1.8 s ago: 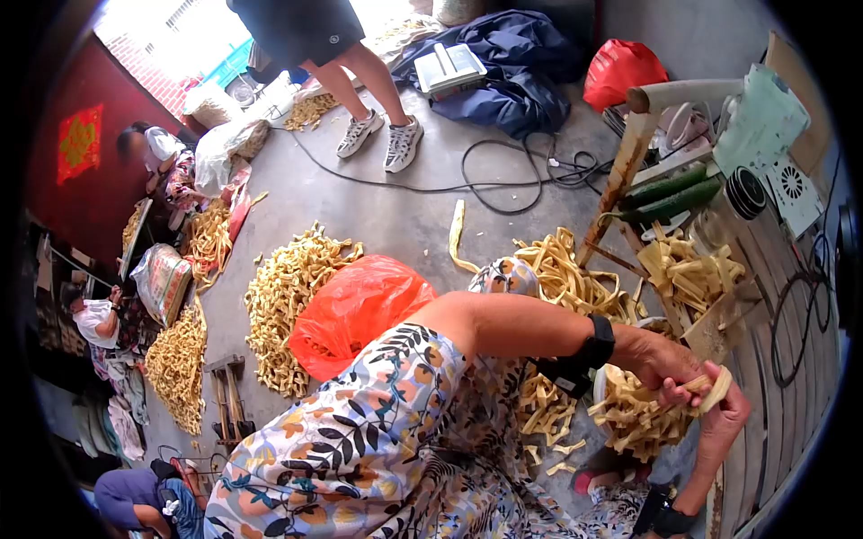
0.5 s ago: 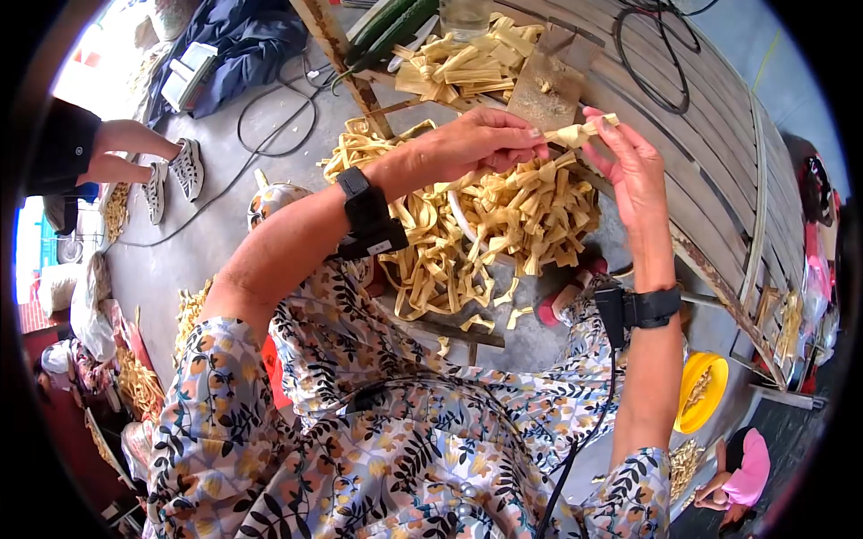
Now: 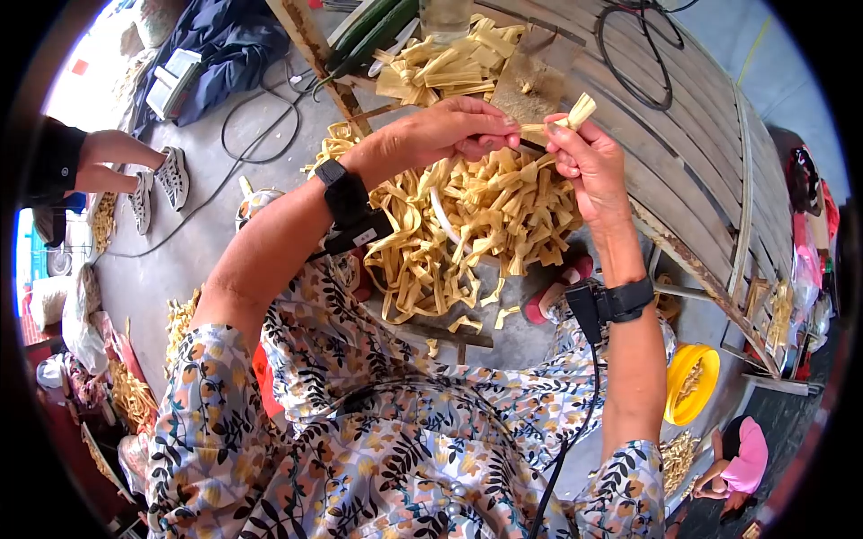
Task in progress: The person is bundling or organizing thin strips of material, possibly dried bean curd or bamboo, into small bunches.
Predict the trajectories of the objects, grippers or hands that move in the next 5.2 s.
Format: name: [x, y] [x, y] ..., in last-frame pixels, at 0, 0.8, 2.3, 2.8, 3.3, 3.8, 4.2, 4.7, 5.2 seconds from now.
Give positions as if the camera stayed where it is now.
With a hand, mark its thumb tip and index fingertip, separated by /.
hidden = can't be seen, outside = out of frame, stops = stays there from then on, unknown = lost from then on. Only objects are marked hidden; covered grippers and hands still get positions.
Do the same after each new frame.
long pale yellow bean curd strip: [537, 131] [550, 55] [556, 167] [549, 136] [549, 131] [564, 123] [556, 122] [546, 106] [541, 53]
left hand: [514, 123]/[516, 146] [528, 50]/[523, 57] [533, 151]/[537, 144] [543, 149]/[555, 182] [538, 115]/[538, 131] [543, 116]/[545, 133] [527, 122]/[525, 145] [518, 102]/[512, 120] [514, 50]/[509, 59]
right hand: [557, 128]/[550, 120] [577, 59]/[576, 63] [547, 151]/[538, 163] [538, 137]/[534, 115] [541, 133]/[537, 133] [589, 116]/[591, 110] [559, 128]/[552, 117] [578, 101]/[575, 106] [573, 60]/[570, 69]

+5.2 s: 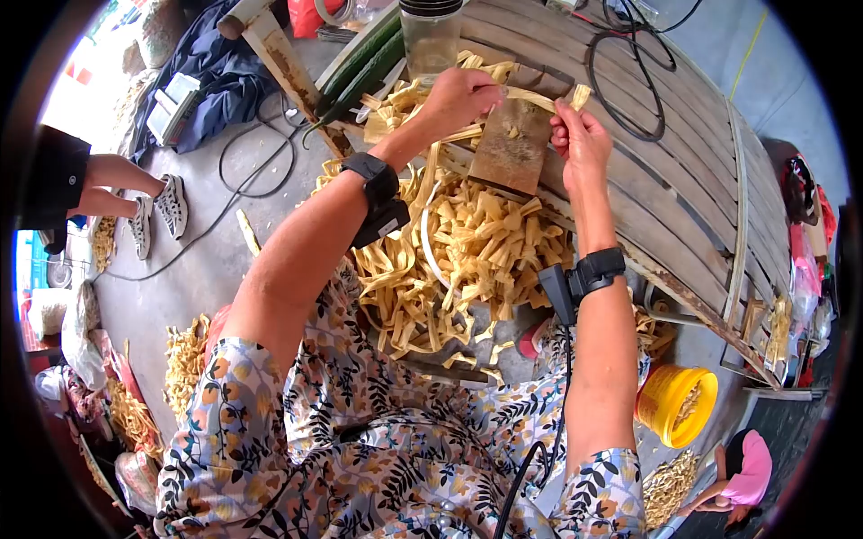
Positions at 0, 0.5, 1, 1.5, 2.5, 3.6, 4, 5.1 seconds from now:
long pale yellow bean curd strip: [527, 97] [507, 138] [529, 219] [531, 185] [522, 190] [537, 192] [540, 193] [531, 153]
left hand: [501, 96]/[496, 104] [496, 144]/[502, 140] [500, 222]/[508, 207] [515, 196]/[521, 215] [528, 179]/[516, 183] [521, 195]/[521, 211] [512, 197]/[514, 208] [508, 160]/[509, 171]
right hand: [559, 103]/[557, 112] [551, 176]/[551, 187] [539, 212]/[537, 220] [548, 212]/[510, 196] [530, 188]/[531, 190] [543, 185]/[542, 178] [558, 172]/[547, 177] [560, 148]/[560, 142]

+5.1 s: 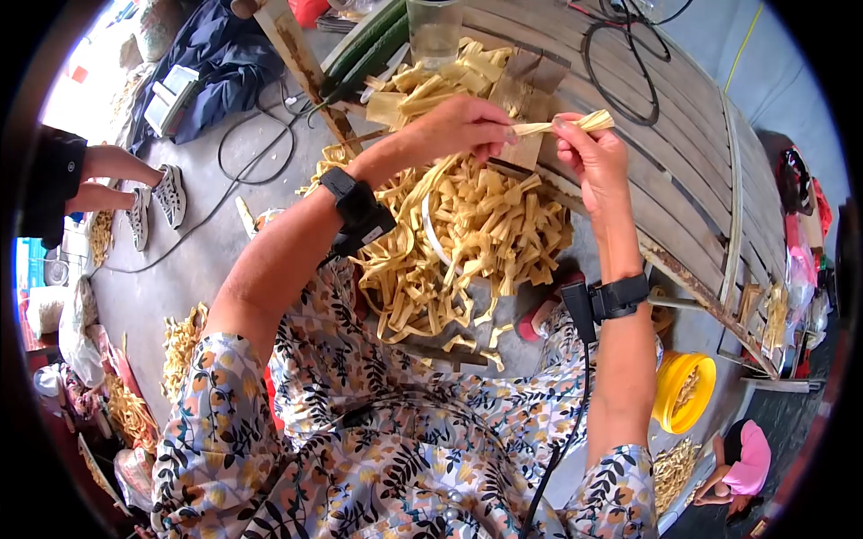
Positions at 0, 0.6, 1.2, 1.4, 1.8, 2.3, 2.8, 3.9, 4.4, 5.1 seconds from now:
long pale yellow bean curd strip: [531, 128] [533, 80] [530, 149] [507, 180] [542, 198] [577, 154] [525, 180] [545, 160] [529, 163] [532, 78]
left hand: [509, 133]/[510, 145] [517, 77]/[514, 85] [529, 150]/[528, 138] [509, 176]/[513, 179] [521, 188]/[521, 183] [550, 137]/[561, 163] [530, 184]/[540, 204] [521, 162]/[517, 186] [508, 156]/[501, 178] [507, 74]/[502, 79]
right hand: [559, 123]/[558, 118] [563, 83]/[563, 84] [555, 145]/[555, 141] [563, 164]/[559, 159] [549, 165]/[541, 174] [646, 226]/[577, 206] [524, 179]/[527, 156] [578, 145]/[577, 149] [547, 159]/[541, 159] [569, 82]/[565, 94]

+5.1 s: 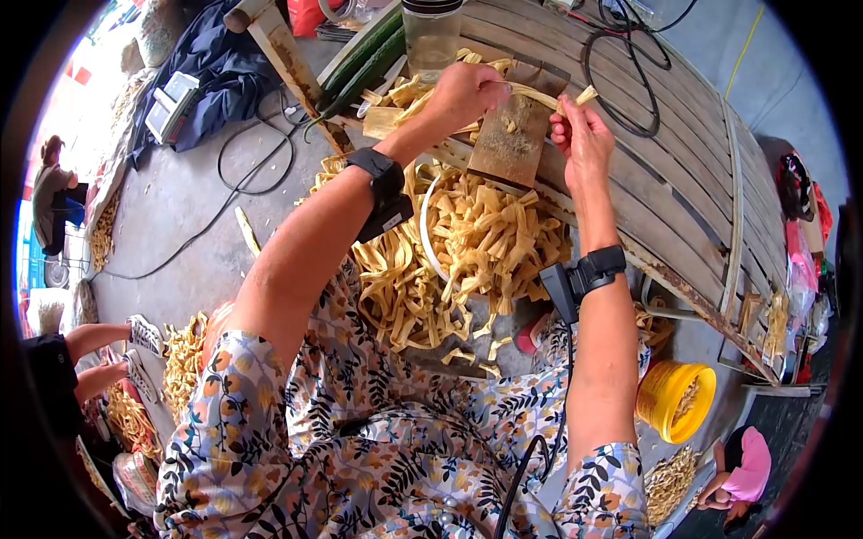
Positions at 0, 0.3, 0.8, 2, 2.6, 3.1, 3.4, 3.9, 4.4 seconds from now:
long pale yellow bean curd strip: [530, 93] [498, 98] [536, 210] [514, 196] [517, 190] [543, 174] [546, 175] [529, 178] [526, 181]
left hand: [505, 90]/[499, 95] [496, 96]/[488, 101] [531, 217]/[535, 200] [513, 195]/[523, 226] [523, 183]/[510, 179] [515, 175]/[517, 194] [514, 181]/[512, 204] stops
right hand: [568, 97]/[563, 109] [557, 114]/[554, 125] [538, 183]/[530, 188] [500, 205]/[497, 185] [513, 184]/[515, 188] [575, 159]/[576, 163] [586, 157]/[585, 162] [548, 168]/[542, 166] [545, 162]/[537, 165]

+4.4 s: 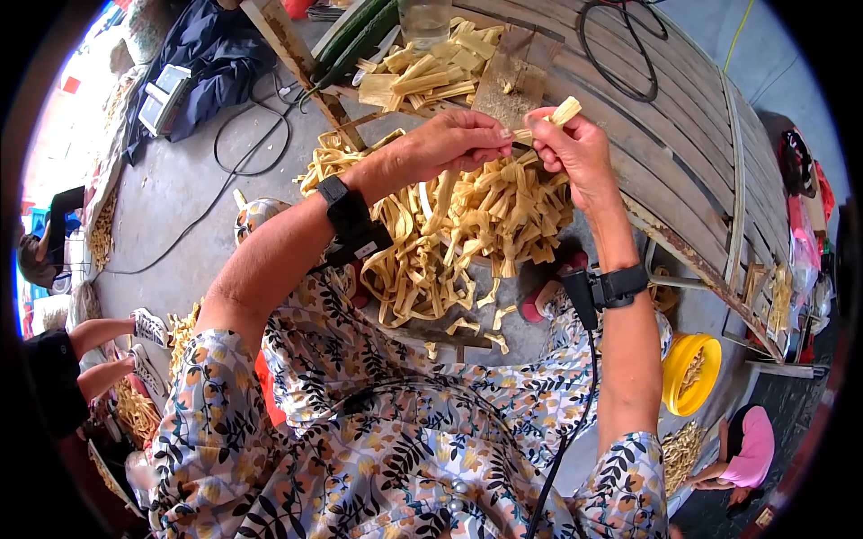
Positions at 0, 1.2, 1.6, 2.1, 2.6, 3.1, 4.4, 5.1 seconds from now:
long pale yellow bean curd strip: [525, 136] [524, 56] [518, 53] [465, 120] [535, 166] [504, 155] [545, 128] [537, 129]
left hand: [509, 134]/[508, 154] [497, 50]/[494, 52] [495, 56]/[494, 54] [498, 100]/[511, 107] [534, 166]/[539, 161] [513, 150]/[529, 173] [523, 127]/[526, 143] [511, 125]/[524, 148]
right hand: [543, 116]/[536, 121] [584, 68]/[574, 82] [574, 67]/[568, 79] [574, 131]/[572, 146] [536, 146]/[529, 156] [520, 142]/[504, 127] [585, 108]/[582, 113] [566, 117]/[557, 114]

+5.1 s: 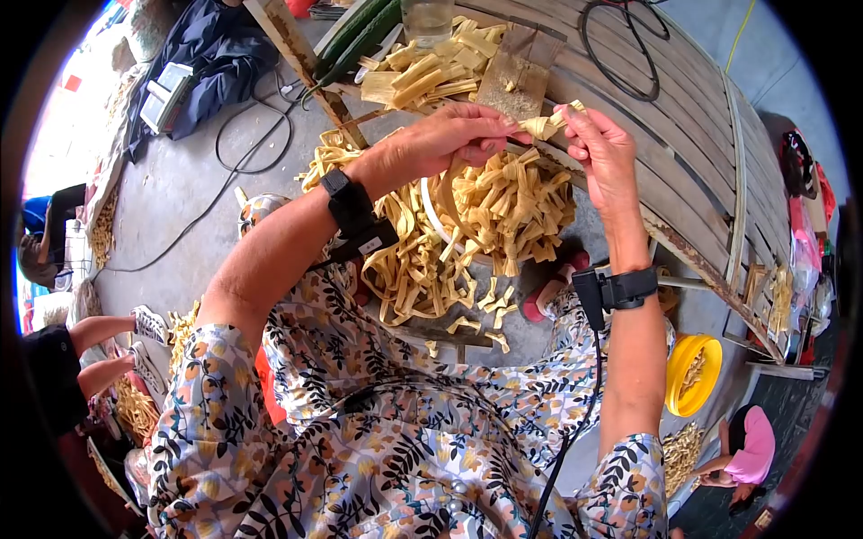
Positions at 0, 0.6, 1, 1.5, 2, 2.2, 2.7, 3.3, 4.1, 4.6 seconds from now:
long pale yellow bean curd strip: [539, 127] [538, 127] [535, 125] [545, 122] [523, 97] [511, 84] [518, 115] [536, 107] [529, 115] [530, 113]
left hand: [513, 122]/[526, 145] [517, 125]/[523, 140] [508, 120]/[513, 136] [519, 124]/[523, 145] [499, 103]/[503, 121] [484, 83]/[494, 103] [524, 140]/[531, 139] [519, 114]/[527, 126] [513, 107]/[516, 111] [526, 115]/[527, 120]
right hand: [568, 115]/[559, 112] [526, 128]/[520, 119] [560, 115]/[550, 115] [599, 105]/[586, 107] [584, 90]/[577, 93] [583, 78]/[574, 87] [577, 75]/[577, 91] [552, 84]/[543, 96] [555, 97]/[557, 100] [541, 101]/[543, 104]

